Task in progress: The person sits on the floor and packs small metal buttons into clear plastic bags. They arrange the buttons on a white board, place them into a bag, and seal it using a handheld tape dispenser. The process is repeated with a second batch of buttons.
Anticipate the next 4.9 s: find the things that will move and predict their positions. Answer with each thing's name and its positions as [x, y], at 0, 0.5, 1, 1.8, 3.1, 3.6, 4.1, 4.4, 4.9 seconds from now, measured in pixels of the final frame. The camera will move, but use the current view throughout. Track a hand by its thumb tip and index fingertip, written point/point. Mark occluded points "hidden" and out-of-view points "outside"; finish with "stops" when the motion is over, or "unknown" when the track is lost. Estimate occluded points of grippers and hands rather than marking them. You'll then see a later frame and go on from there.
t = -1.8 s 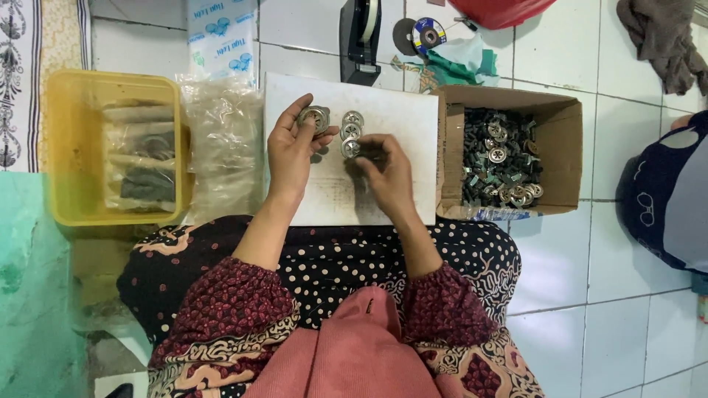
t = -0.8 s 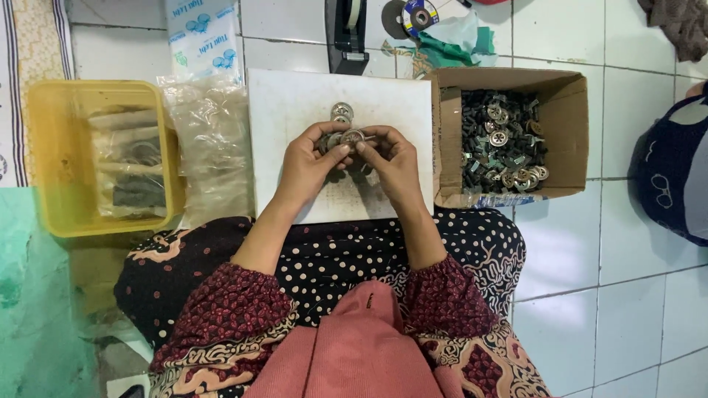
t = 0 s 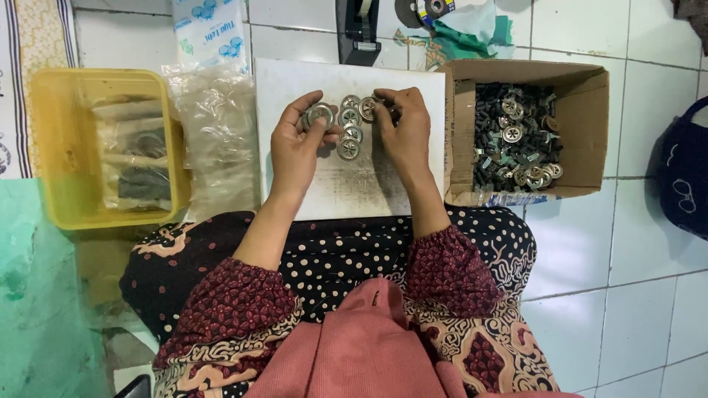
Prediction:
stack of metal buttons: [319, 116] [320, 113] [320, 112] [337, 121] [343, 136] [319, 113] [333, 118] [333, 130] [324, 122]
left hand: [319, 118]/[316, 95] [321, 119]/[315, 92] [320, 119]/[314, 92] [338, 125]/[334, 102] [370, 146]/[363, 112] [332, 118]/[317, 88] [331, 121]/[326, 95] [340, 128]/[341, 102] [323, 119]/[329, 101]
right hand: [379, 104]/[378, 90] [370, 118]/[377, 90] [387, 114]/[390, 103] [360, 115]/[363, 107] [361, 135]/[361, 120] [376, 133]/[389, 106] [361, 139]/[367, 115] [367, 138]/[375, 114] [372, 141]/[377, 129]

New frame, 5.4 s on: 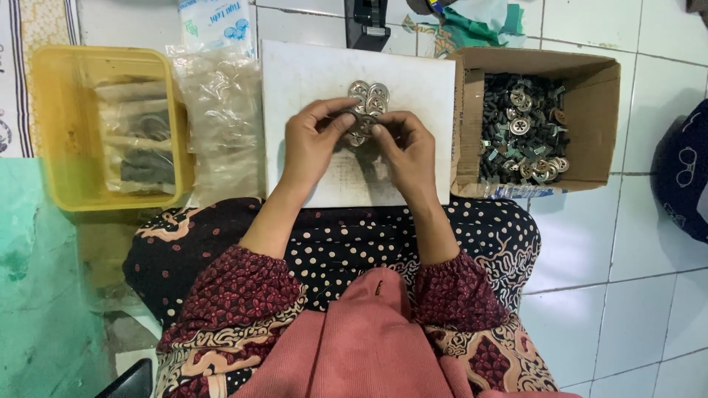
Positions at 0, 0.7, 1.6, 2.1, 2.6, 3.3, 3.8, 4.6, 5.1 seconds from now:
stack of metal buttons: [352, 121] [363, 129] hidden hidden hidden hidden hidden hidden hidden
left hand: [357, 115]/[355, 98] [378, 129]/[372, 111] [374, 138]/[383, 124] [511, 173]/[528, 144] [501, 153]/[510, 133] [513, 140]/[519, 121] [524, 142]/[532, 117] [513, 123]/[521, 109] [527, 127]/[535, 116]
right hand: [372, 129]/[375, 118] [371, 137]/[379, 121] [414, 145]/[423, 128] [537, 124]/[546, 113] [517, 134]/[514, 123] [514, 132]/[517, 121] [524, 136]/[514, 129] [530, 119]/[527, 123] [543, 114]/[544, 106]

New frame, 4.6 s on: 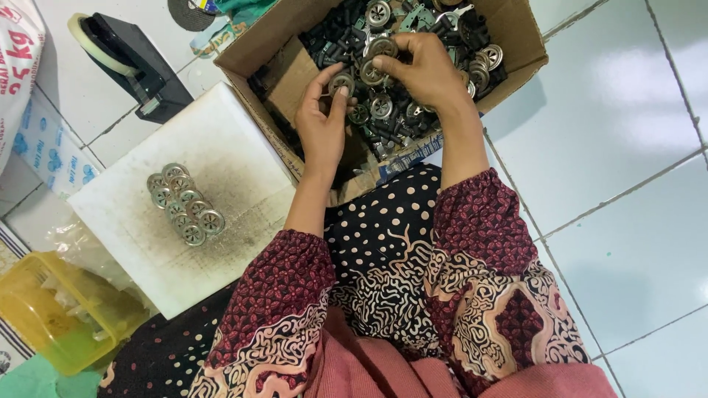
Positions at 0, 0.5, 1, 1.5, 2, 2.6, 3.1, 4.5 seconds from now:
round metal button: [342, 85] [349, 93] [203, 279] [189, 255] [191, 254] [191, 253] [196, 252] [185, 264]
round metal button: [382, 52] [383, 41] [293, 170] [202, 248] [203, 249] [205, 246] [208, 245] [201, 254]
left hand: [343, 88]/[340, 65] [348, 91]/[348, 69] [193, 290]/[189, 282] [180, 269]/[169, 262] [180, 266]/[163, 255] [181, 266]/[169, 259] [183, 267]/[169, 258] [167, 278]/[160, 269]
right hand: [371, 59]/[374, 64] [382, 42]/[381, 28] [289, 177]/[285, 168] [198, 254]/[191, 249] [194, 253]/[183, 245] [198, 257]/[190, 249] [197, 257]/[195, 247] [191, 255]/[189, 251]

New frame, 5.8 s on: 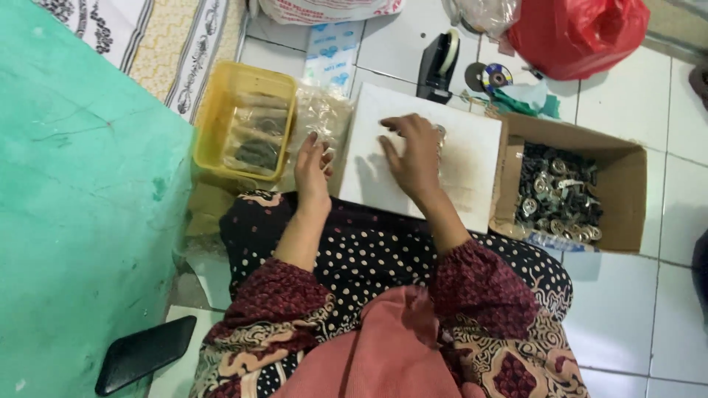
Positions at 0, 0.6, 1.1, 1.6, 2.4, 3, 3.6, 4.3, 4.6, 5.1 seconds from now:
clear plastic bag: hidden [317, 127] [320, 126] [360, 188] [470, 285] [377, 181] [370, 182] [389, 184] [381, 185] [396, 200]
round metal button: hidden hidden hidden [430, 186] [430, 186] [430, 186] [433, 184] [428, 189] [426, 192] [419, 201]
left hand: [319, 147]/[315, 136] [306, 128]/[303, 134] [311, 135]/[316, 134] [343, 156]/[349, 153] [467, 258]/[473, 251] [347, 139]/[334, 142] [372, 191]/[368, 190] [382, 199]/[376, 196] [388, 205]/[382, 200] [384, 196]/[379, 192]
right hand: [382, 135]/[381, 122] [333, 119]/[324, 104] [332, 112]/[330, 100] [365, 236]/[366, 231] [489, 256]/[496, 252] [500, 213]/[514, 195] [423, 190]/[438, 170] [414, 204]/[419, 193] [405, 200]/[406, 200] [434, 199]/[439, 194]

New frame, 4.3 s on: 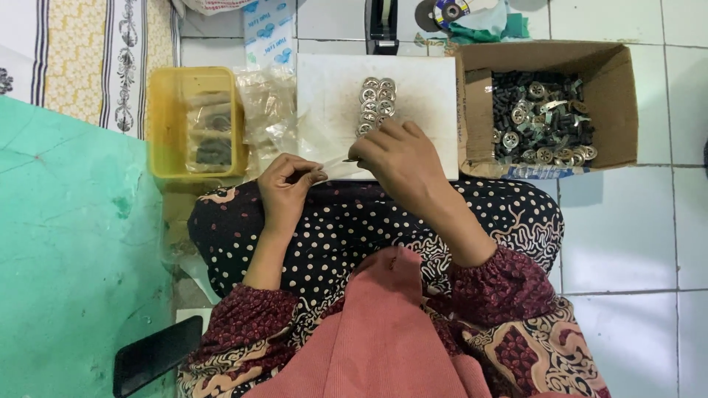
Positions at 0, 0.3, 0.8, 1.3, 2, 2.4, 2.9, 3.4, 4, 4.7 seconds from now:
clear plastic bag: [326, 149] [315, 152] [311, 163] [332, 163] [332, 148] [334, 143] [333, 156] [328, 141] [336, 136] [325, 145]
round metal button: hidden hidden hidden hidden [367, 141] [381, 112] [352, 140] hidden hidden hidden
round metal button: [372, 145] [359, 149] [328, 158] [348, 192] hidden hidden hidden hidden hidden hidden
left hand: [326, 167]/[319, 165] [328, 170]/[321, 168] [306, 162]/[296, 159] [321, 160]/[314, 124] [319, 146]/[320, 142] [326, 144]/[334, 141] [337, 145]/[339, 146] [326, 143]/[332, 142] [329, 139]/[335, 140] [328, 147]/[331, 147]
right hand: [358, 164]/[356, 152] [344, 162]/[344, 161] [342, 153]/[348, 146] [342, 139]/[333, 148] [367, 153]/[369, 119] [384, 116]/[385, 108] [344, 131]/[342, 118] [383, 128]/[371, 99] [385, 131]/[380, 120] [329, 109]/[324, 104]

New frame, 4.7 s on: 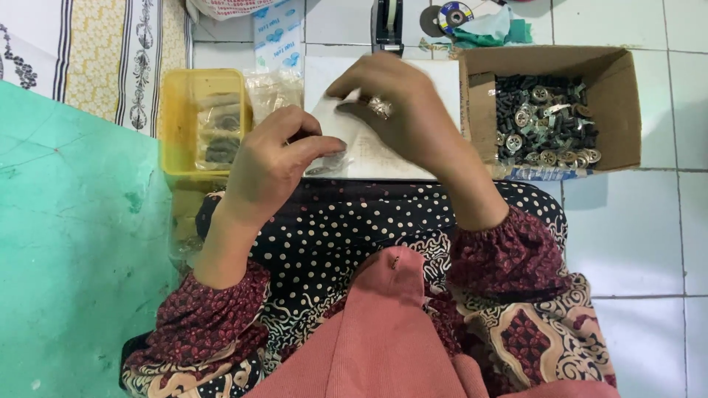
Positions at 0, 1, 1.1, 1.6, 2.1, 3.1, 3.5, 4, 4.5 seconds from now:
clear plastic bag: [331, 138] [349, 133] [351, 135] [353, 137] [347, 137] [351, 140] [351, 158] [347, 138] [349, 139]
round metal button: [378, 87] [378, 87] [378, 87] [378, 87] [378, 87] [378, 87] [378, 87] [378, 87] [383, 111]
round metal button: [393, 88] [393, 88] [393, 88] [393, 88] [393, 88] [362, 100] hidden hidden hidden
round metal button: hidden [385, 119] [386, 126] [368, 102] hidden hidden hidden hidden hidden
left hand: [333, 141]/[337, 140] [350, 139]/[356, 138] [352, 140]/[358, 140] [360, 145]/[361, 141] [351, 144]/[355, 144] [360, 148]/[360, 146] [352, 143]/[346, 147] [349, 145]/[345, 143] [348, 140]/[352, 149]
right hand: [335, 104]/[331, 98] [383, 128]/[387, 105] [383, 132]/[391, 112] [369, 100]/[380, 86] [390, 74]/[387, 62] [370, 98]/[370, 86] [371, 137]/[346, 124] [382, 100]/[371, 72] [391, 123]/[381, 106]

